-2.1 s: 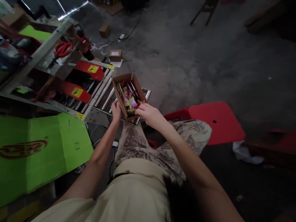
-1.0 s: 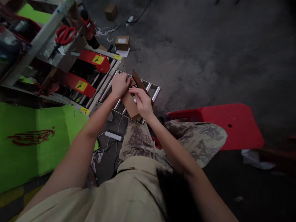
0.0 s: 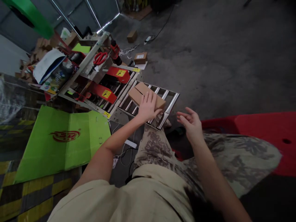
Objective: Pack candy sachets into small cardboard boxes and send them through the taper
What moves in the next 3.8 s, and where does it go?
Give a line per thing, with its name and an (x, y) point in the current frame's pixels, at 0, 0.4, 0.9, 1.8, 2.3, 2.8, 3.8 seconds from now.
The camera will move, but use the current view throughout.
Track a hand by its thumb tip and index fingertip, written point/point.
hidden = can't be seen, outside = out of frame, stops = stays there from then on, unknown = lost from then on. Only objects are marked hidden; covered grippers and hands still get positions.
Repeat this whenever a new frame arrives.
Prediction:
small cardboard box of candy sachets: (146, 98) (115, 80) (112, 79) hidden hidden hidden hidden
left hand: (161, 109)/(156, 94) (128, 88)/(119, 79) (165, 127)/(161, 116) outside unknown
right hand: (180, 116)/(186, 109) (188, 130)/(190, 126) (202, 137)/(198, 137) unknown

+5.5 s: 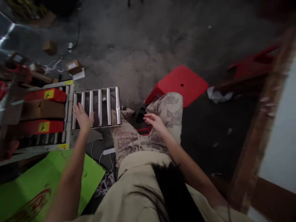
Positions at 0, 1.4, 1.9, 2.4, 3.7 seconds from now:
small cardboard box of candy sachets: hidden outside (196, 147) (97, 108) (100, 110)
left hand: (93, 110)/(78, 103) (270, 165)/(264, 180) unknown

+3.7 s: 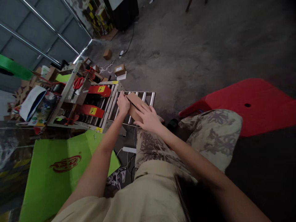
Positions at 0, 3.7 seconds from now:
left hand: (126, 94)/(124, 90) (141, 153)/(140, 156)
right hand: (136, 116)/(135, 105) (157, 154)/(163, 154)

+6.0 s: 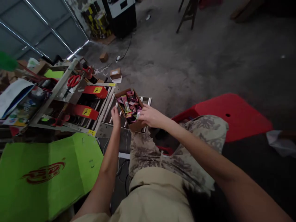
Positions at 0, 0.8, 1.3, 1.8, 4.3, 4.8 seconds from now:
left hand: (114, 102)/(115, 101) (116, 99)/(120, 98) (126, 97)/(124, 100) (120, 95)/(119, 92) (140, 128)/(135, 122) (137, 127)/(134, 122)
right hand: (141, 123)/(140, 121) (124, 112)/(124, 105) (127, 101)/(125, 105) (127, 124)/(129, 110) unknown

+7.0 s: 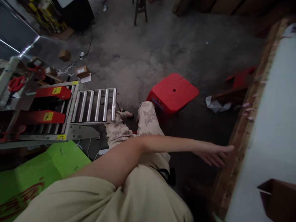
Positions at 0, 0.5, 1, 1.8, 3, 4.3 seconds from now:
small cardboard box of candy sachets: hidden (149, 100) (87, 100) (87, 100) (92, 102) (94, 105)

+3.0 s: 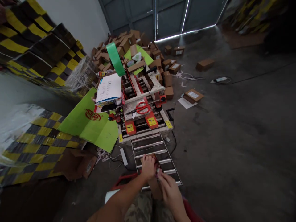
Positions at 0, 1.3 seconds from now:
left hand: (157, 163)/(155, 160) (158, 171)/(158, 170)
right hand: (163, 182)/(158, 173) (156, 182)/(163, 170)

